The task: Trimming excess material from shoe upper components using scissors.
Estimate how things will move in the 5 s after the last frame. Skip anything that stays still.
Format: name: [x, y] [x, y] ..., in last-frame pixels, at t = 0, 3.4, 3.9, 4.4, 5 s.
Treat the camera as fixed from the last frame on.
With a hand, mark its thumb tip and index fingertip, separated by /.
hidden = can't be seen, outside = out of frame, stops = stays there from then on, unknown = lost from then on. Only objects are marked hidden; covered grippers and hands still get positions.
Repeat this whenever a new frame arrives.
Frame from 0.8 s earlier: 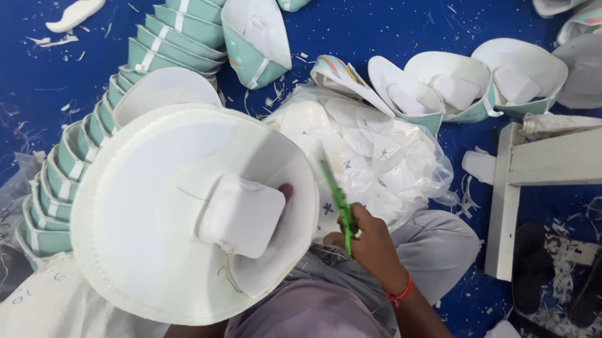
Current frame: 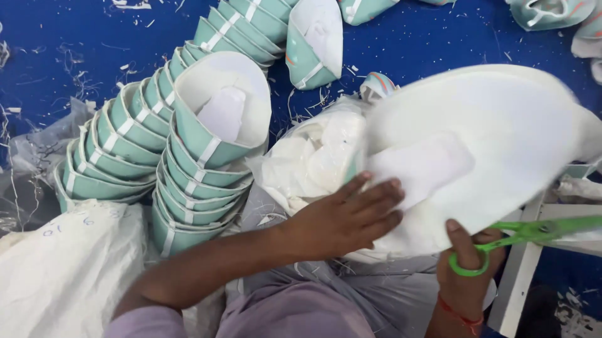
green scissors: [536, 231] [453, 203] [457, 202] [456, 200] [451, 209]
mint and white shoe upper: [466, 160] [243, 106] stops
mint and white shoe upper: [378, 86] [378, 86] [378, 86] [378, 86] [444, 115]
right hand: [453, 233]/[452, 221] [435, 203]/[423, 214] [437, 203]/[425, 214] [436, 201]/[426, 212] [434, 208]/[423, 217]

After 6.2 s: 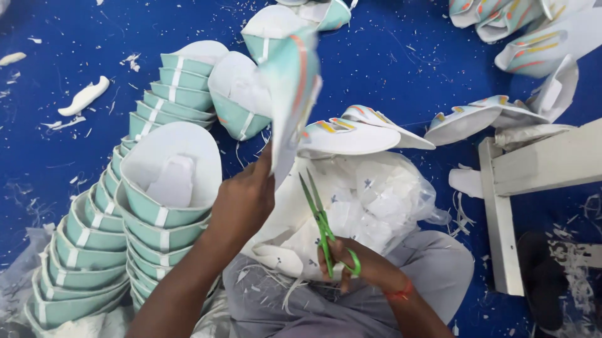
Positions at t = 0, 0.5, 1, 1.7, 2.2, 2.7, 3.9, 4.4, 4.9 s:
green scissors: [322, 223] [327, 206] [345, 202] [409, 184] [427, 175] [359, 220] [342, 232] [333, 240] [334, 247]
mint and white shoe upper: [292, 99] [292, 106] [238, 99] [327, 177] [316, 183] [257, 170] [258, 176] [262, 183] [260, 173]
mint and white shoe upper: [348, 138] [353, 153] [389, 123] [359, 101] [327, 78] stops
mint and white shoe upper: [390, 127] [390, 138] [423, 149] [382, 78] stops
mint and white shoe upper: [461, 125] [462, 130] [479, 130] [451, 73] stops
mint and white shoe upper: [508, 111] [512, 84] stops
left hand: [272, 178]/[270, 141] [269, 189]/[265, 151] [234, 170]/[223, 154] [270, 228]/[273, 199] [284, 240]/[281, 206] [243, 219]/[236, 194] [258, 230]/[254, 211] stops
right hand: [338, 239]/[323, 262] [347, 217]/[324, 242] [341, 233]/[336, 238] [386, 230]/[371, 198] [373, 216]/[381, 202] [347, 248]/[378, 245] [340, 250]/[368, 256] [328, 266]/[362, 261] [333, 273]/[349, 272]

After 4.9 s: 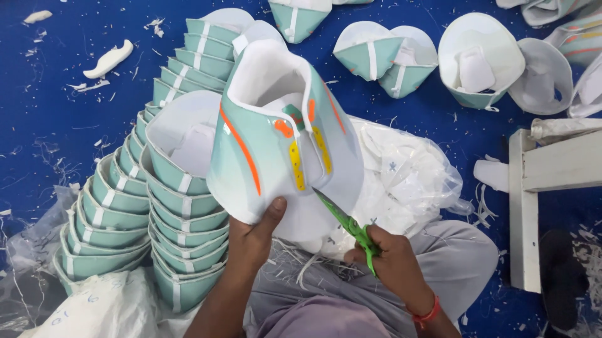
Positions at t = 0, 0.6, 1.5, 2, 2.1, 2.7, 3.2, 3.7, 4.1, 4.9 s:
green scissors: [351, 226] [348, 214] [424, 183] [489, 168] [459, 172] [494, 180] [518, 179] [390, 187] [378, 186] [374, 192]
mint and white shoe upper: [284, 146] [301, 150] [313, 156] [367, 186] [364, 210] [372, 228] [386, 169] [309, 130] [318, 136] [308, 145]
left hand: [280, 201]/[277, 183] [291, 205]/[284, 181] [289, 214]/[285, 185] [318, 189]/[309, 153] [306, 183]/[301, 157] [302, 157]/[306, 155] [370, 206]/[376, 169] [305, 166]/[295, 129] [314, 181]/[301, 139] [287, 170]/[283, 131]
right hand: [349, 251]/[365, 251] [365, 258]/[339, 252] [405, 227]/[392, 217] [454, 211]/[428, 183] [469, 216]/[423, 208] [440, 232]/[436, 220] [427, 185]/[441, 181] [363, 222]/[398, 203] [363, 214]/[400, 218] [362, 221]/[398, 222]

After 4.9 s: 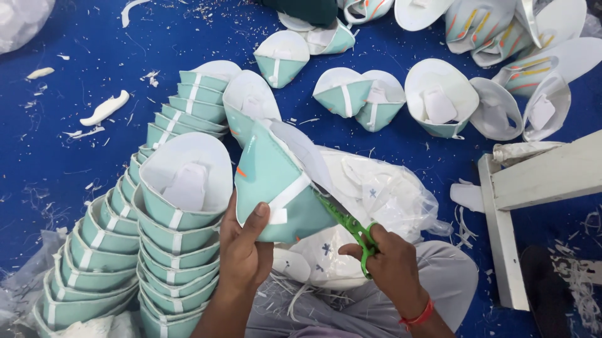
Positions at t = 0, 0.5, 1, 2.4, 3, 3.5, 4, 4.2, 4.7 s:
green scissors: [349, 223] [357, 225] [414, 200] [337, 222] [338, 226] [341, 231] [344, 229] [340, 234] [355, 234]
mint and white shoe upper: [282, 183] [289, 184] [320, 196] [294, 190] [305, 203] [294, 207] [242, 172] [243, 174] [247, 174]
left hand: [263, 206]/[260, 172] [272, 211]/[269, 175] [308, 256]/[312, 216] [297, 241]/[289, 202] [259, 216]/[284, 205] [282, 232]/[288, 210] [282, 233]/[275, 214] [272, 232]/[264, 212] [270, 215]/[273, 212]
right hand: [341, 252]/[374, 250] [348, 249]/[373, 253] [355, 226]/[371, 220] [318, 264]/[343, 249] [323, 257]/[348, 255] [327, 260]/[349, 257] [335, 258]/[346, 261] [336, 264]/[346, 265] [349, 268]/[350, 266]

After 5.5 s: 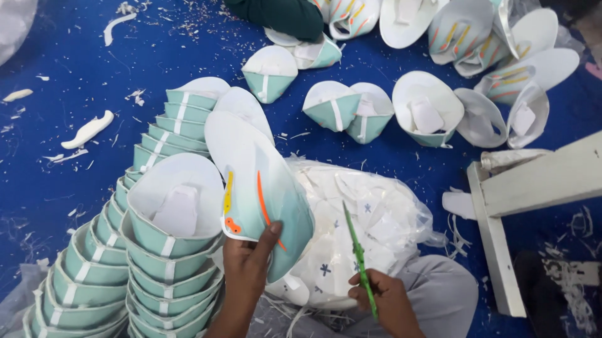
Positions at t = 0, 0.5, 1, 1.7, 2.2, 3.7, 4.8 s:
green scissors: [358, 253] [354, 267] [344, 258] [342, 267] [342, 257] [363, 246] [478, 209]
mint and white shoe upper: [262, 195] [266, 191] [267, 198] [264, 189] [273, 191] [304, 205] [306, 238]
left hand: [275, 227]/[275, 222] [280, 234]/[276, 219] [287, 254]/[284, 235] [282, 254]/[280, 237] [300, 266]/[297, 253] [312, 292]/[312, 268] [282, 285]/[287, 262]
right hand: [352, 291]/[353, 286] [346, 307]/[358, 300] [329, 305]/[356, 284] [337, 313]/[347, 296] [325, 306]/[346, 288] [341, 287]/[352, 268] [421, 212]/[426, 215]

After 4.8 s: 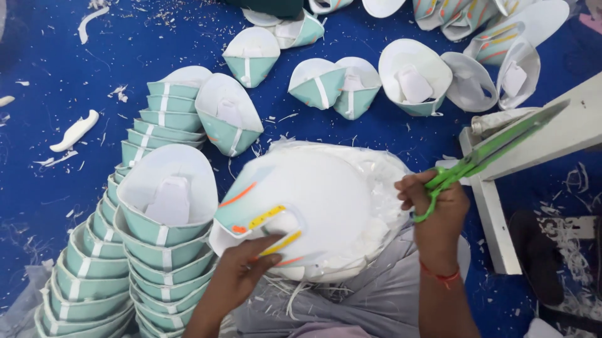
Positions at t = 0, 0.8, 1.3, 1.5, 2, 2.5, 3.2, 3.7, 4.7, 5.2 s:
green scissors: [463, 169] [417, 197] [364, 211] [334, 233] [337, 221] [326, 239] [320, 233] [434, 199] [386, 204] [348, 226]
mint and white shoe upper: [296, 214] [297, 204] [281, 169] [268, 158] [268, 158] [252, 154] [269, 161] [269, 160] [297, 195] [305, 188]
left hand: [276, 261]/[280, 239] [251, 213]/[261, 199] [273, 228]/[272, 212] [268, 224]/[266, 209] [268, 226]/[267, 209] [261, 222]/[258, 207] [274, 232]/[274, 218] [266, 232]/[264, 215] [268, 236]/[268, 213] [284, 232]/[284, 225]
right hand: [408, 178]/[413, 180] [357, 225]/[369, 215] [347, 227]/[354, 223] [327, 267]/[348, 259] [327, 258]/[352, 255] [322, 272]/[349, 266] [315, 268]/[349, 263] [399, 211]/[395, 219] [346, 237]/[353, 228] [340, 221]/[341, 216]

